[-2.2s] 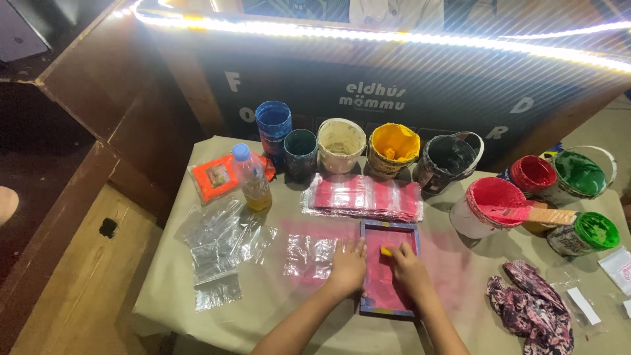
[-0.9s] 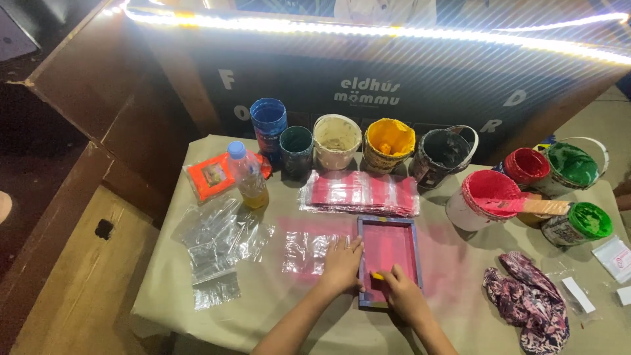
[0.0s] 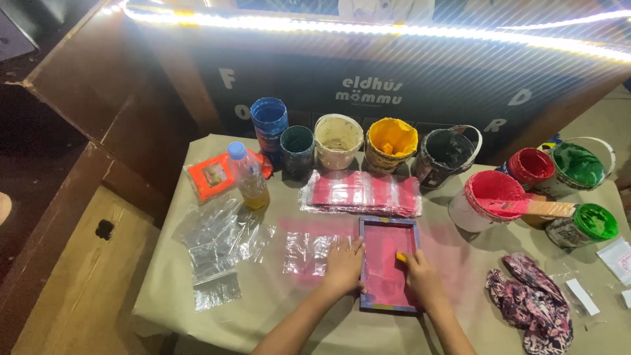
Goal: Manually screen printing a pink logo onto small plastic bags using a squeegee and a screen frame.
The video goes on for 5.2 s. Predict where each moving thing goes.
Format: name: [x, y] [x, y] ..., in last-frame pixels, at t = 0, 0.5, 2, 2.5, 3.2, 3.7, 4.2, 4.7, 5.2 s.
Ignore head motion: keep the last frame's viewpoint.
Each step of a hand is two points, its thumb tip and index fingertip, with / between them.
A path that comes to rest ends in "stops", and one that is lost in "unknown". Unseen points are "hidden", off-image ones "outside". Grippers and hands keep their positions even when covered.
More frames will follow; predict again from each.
small yellow squeegee: [402, 257] [406, 260] [387, 235] [387, 275] [399, 234] [389, 274] [379, 229] [376, 260] [398, 247]
right hand: [404, 267]/[402, 254] [409, 269]/[403, 258] [388, 239]/[387, 233] [394, 285]/[389, 273] [404, 241]/[398, 230] [394, 280]/[390, 272] [379, 236]/[380, 227] [379, 265]/[378, 258] [403, 253]/[400, 248]

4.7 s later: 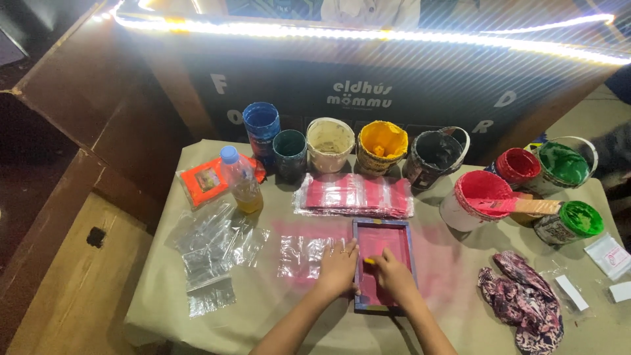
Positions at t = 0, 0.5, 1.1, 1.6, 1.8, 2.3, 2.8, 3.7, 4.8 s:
small yellow squeegee: [371, 261] [392, 248] [383, 264] [393, 241] [393, 233] [397, 264] [398, 289] [377, 277] [391, 239]
left hand: [359, 294]/[356, 245] [357, 293]/[356, 245] [356, 293]/[356, 245] [360, 295]/[357, 245] [363, 273]/[357, 246] [366, 264]/[357, 244] [367, 263]/[358, 244] [364, 260]/[358, 243] [355, 290]/[355, 246]
right hand: [374, 267]/[373, 259] [397, 254]/[394, 249] [389, 274]/[382, 261] [393, 247]/[392, 239] [398, 240]/[394, 229] [402, 274]/[397, 263] [402, 300]/[402, 288] [377, 284]/[380, 282] [397, 247]/[392, 241]

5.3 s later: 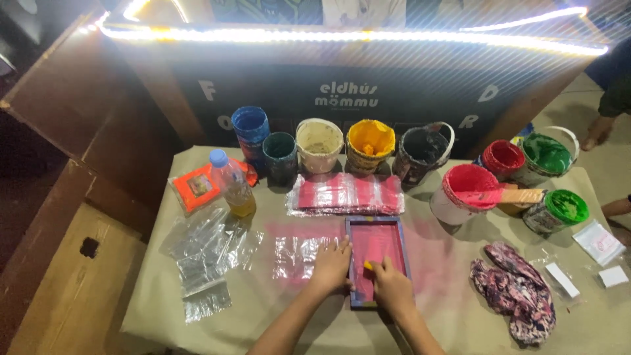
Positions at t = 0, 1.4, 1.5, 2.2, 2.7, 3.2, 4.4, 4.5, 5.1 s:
small yellow squeegee: [370, 266] [372, 230] [369, 234] [378, 232] [378, 242] [374, 258] [385, 234] [377, 242] [385, 236]
right hand: [374, 274]/[372, 265] [378, 238]/[377, 233] [376, 243]/[374, 235] [382, 242]/[382, 236] [385, 251]/[384, 244] [382, 269]/[379, 259] [387, 238]/[387, 236] [380, 249]/[381, 249] [388, 244]/[389, 239]

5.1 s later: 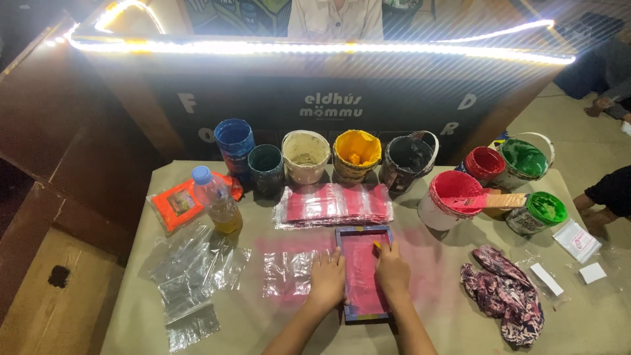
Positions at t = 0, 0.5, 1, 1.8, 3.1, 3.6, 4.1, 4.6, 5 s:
small yellow squeegee: [378, 246] [381, 252] [371, 266] [377, 262] [374, 269] [371, 269] [374, 247] [381, 249] [364, 271]
right hand: [381, 254]/[382, 249] [385, 260]/[384, 254] [376, 273]/[376, 269] [382, 270]/[379, 263] [378, 276]/[377, 270] [375, 277]/[376, 271] [379, 253]/[379, 245] [386, 256]/[383, 251] [370, 279]/[368, 273]

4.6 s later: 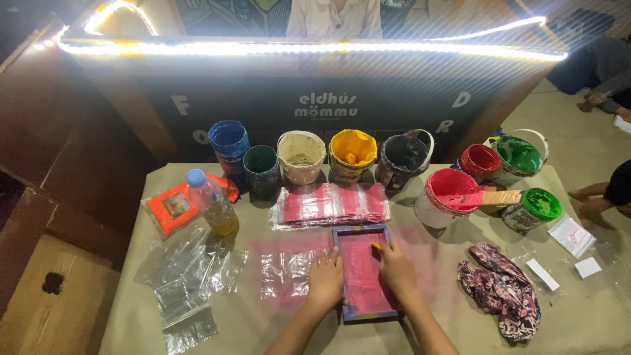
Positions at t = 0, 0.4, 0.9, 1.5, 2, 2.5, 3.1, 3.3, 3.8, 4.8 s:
small yellow squeegee: [378, 247] [361, 269] [372, 241] [375, 242] [371, 264] [353, 267] [367, 239] [367, 265] [373, 239] [389, 301]
right hand: [382, 254]/[380, 248] [367, 277]/[366, 271] [375, 245]/[373, 241] [378, 248]/[374, 243] [373, 270]/[373, 268] [359, 273]/[357, 269] [368, 244]/[367, 240] [373, 271]/[369, 264] [376, 243]/[372, 236] [390, 307]/[390, 303]

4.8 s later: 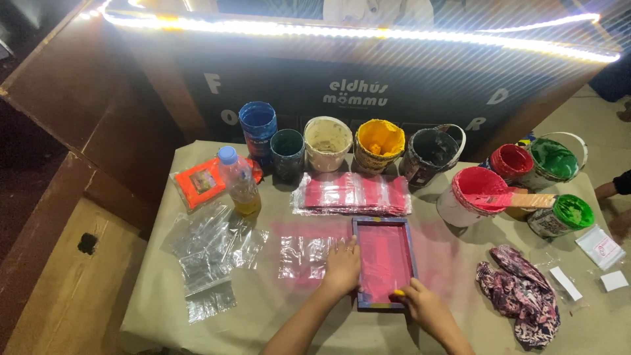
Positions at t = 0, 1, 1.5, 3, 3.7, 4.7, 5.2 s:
small yellow squeegee: [399, 293] [383, 266] [385, 272] [381, 278] [367, 254] [377, 232] [377, 263]
right hand: [401, 299]/[401, 295] [389, 273]/[387, 267] [386, 281]/[390, 278] [378, 287]/[374, 281] [374, 260]/[372, 254] [377, 238]/[377, 231] [382, 270]/[378, 260]

